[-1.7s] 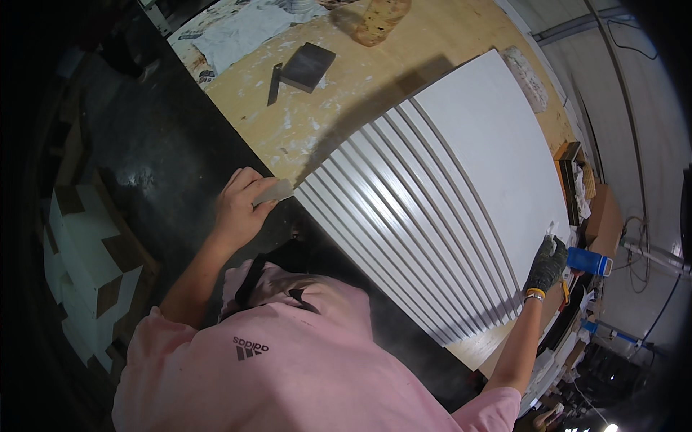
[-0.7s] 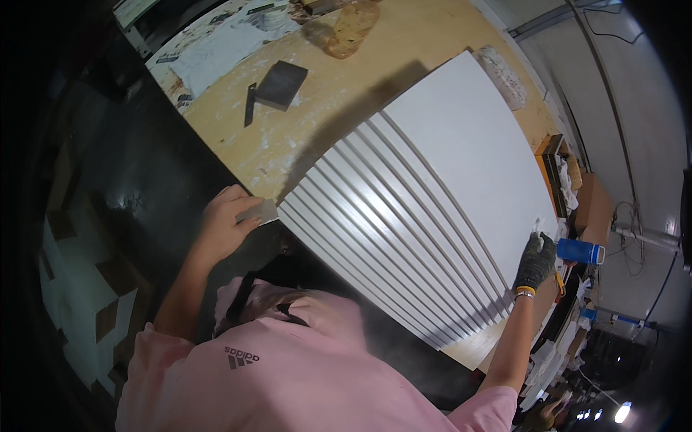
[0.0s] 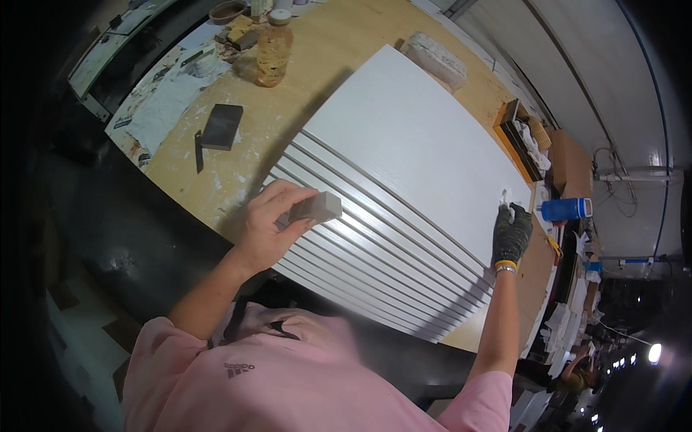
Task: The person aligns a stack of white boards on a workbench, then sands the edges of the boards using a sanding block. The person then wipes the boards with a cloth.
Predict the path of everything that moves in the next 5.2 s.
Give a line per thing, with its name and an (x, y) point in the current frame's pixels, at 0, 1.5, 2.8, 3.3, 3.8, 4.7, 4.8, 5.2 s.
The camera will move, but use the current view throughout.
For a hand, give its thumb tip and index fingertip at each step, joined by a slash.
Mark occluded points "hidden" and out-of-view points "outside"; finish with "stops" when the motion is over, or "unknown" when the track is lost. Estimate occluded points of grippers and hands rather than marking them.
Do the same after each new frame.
small gray sanding block: (314, 208) (198, 33) hidden hidden hidden hidden hidden hidden
crumpled white wiping cloth: (506, 202) (404, 185) (438, 272) (339, 211) (461, 302) (476, 245) (450, 225) (452, 252)
left hand: (304, 216)/(309, 190) (409, 123)/(428, 113) (414, 119)/(432, 111) (410, 117)/(429, 110) (403, 108)/(424, 106) (390, 97)/(414, 98) (387, 96)/(413, 97) (393, 97)/(418, 100)
right hand: (506, 208)/(512, 208) (391, 187)/(399, 186) (396, 249)/(402, 243) (311, 224)/(335, 216) (453, 303)/(454, 306) (477, 259)/(487, 253) (448, 245)/(461, 234) (450, 264)/(457, 262)

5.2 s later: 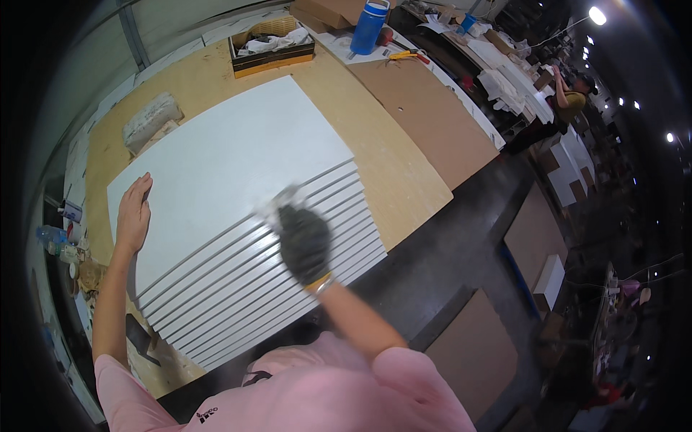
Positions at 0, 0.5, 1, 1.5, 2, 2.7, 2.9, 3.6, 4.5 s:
crumpled white wiping cloth: (281, 207) (320, 202) (405, 207) (369, 226) (192, 344) (269, 307) (177, 378) (185, 275) (214, 339)
left hand: (143, 201)/(151, 178) (142, 200)/(150, 177) (143, 198)/(150, 176) (149, 192)/(155, 172) (156, 186)/(159, 166) (163, 183)/(167, 162) (159, 184)/(162, 163) (163, 185)/(165, 165) (157, 192)/(160, 180)
right hand: (292, 215)/(296, 206) (320, 228)/(321, 221) (395, 218)/(400, 215) (354, 245)/(363, 232) (206, 352)/(201, 339) (253, 323)/(258, 312) (193, 378)/(187, 367) (189, 283)/(189, 264) (226, 362)/(219, 345)

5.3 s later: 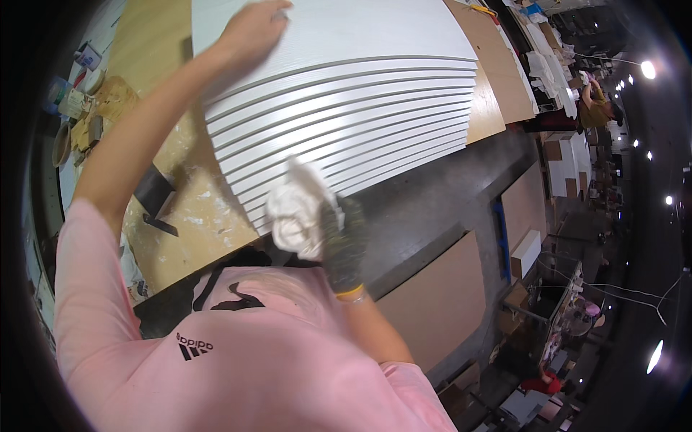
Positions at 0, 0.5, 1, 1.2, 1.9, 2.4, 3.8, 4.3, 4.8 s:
crumpled white wiping cloth: (299, 211) (366, 129) (243, 190) (387, 136) (381, 136) (272, 178) (186, 214) stops
left hand: (285, 30)/(293, 17) (373, 162)/(395, 137) (278, 212)/(282, 178) (374, 174)/(390, 153) (389, 172)/(400, 147) (293, 206)/(290, 186) (233, 181)/(230, 174) (138, 239)/(135, 235) (120, 238)/(111, 241)
right hand: (320, 213)/(328, 196) (467, 137)/(463, 123) (450, 113)/(453, 102) (453, 113)/(455, 101) (456, 114)/(459, 102) (459, 114)/(464, 102) (470, 102)/(482, 93) (471, 106)/(477, 97) (422, 81)/(438, 75)

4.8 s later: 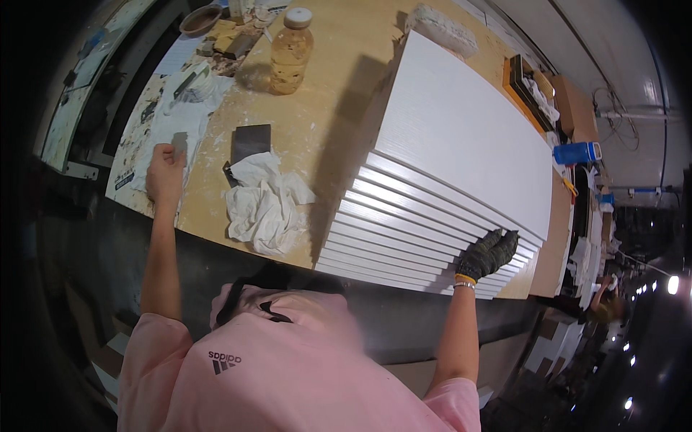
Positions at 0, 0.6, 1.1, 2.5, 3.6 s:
small gray sanding block: (178, 147) (321, 211) (312, 222) (311, 232) (305, 238)
left hand: (180, 152)/(170, 145) (306, 223)/(317, 198) (305, 231)/(305, 207) (307, 237)/(309, 219) (304, 249)/(302, 232)

